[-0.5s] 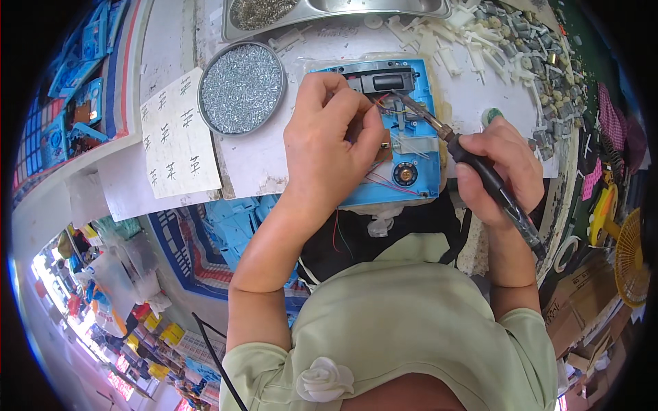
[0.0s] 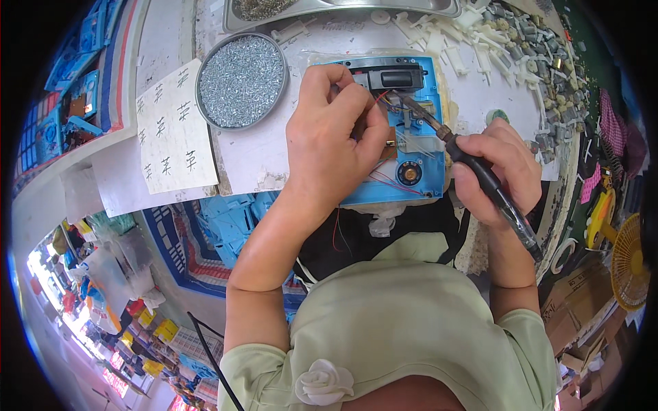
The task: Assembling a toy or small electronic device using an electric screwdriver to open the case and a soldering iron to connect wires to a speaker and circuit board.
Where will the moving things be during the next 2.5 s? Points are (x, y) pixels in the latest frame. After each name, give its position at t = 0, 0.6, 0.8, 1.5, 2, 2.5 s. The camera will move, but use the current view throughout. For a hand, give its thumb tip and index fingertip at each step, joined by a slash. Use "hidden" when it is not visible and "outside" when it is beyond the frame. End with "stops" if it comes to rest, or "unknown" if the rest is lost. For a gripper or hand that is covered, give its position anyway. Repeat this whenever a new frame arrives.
left hand: (370, 108)/(369, 106) (373, 107)/(367, 107) (373, 108)/(367, 107) (372, 106)/(367, 105) (354, 131)/(344, 96) (365, 99)/(366, 87)
right hand: (454, 161)/(464, 136) (447, 159)/(455, 134) (444, 161)/(453, 136) (449, 165)/(459, 143) (455, 165)/(467, 142) (464, 167)/(480, 144)

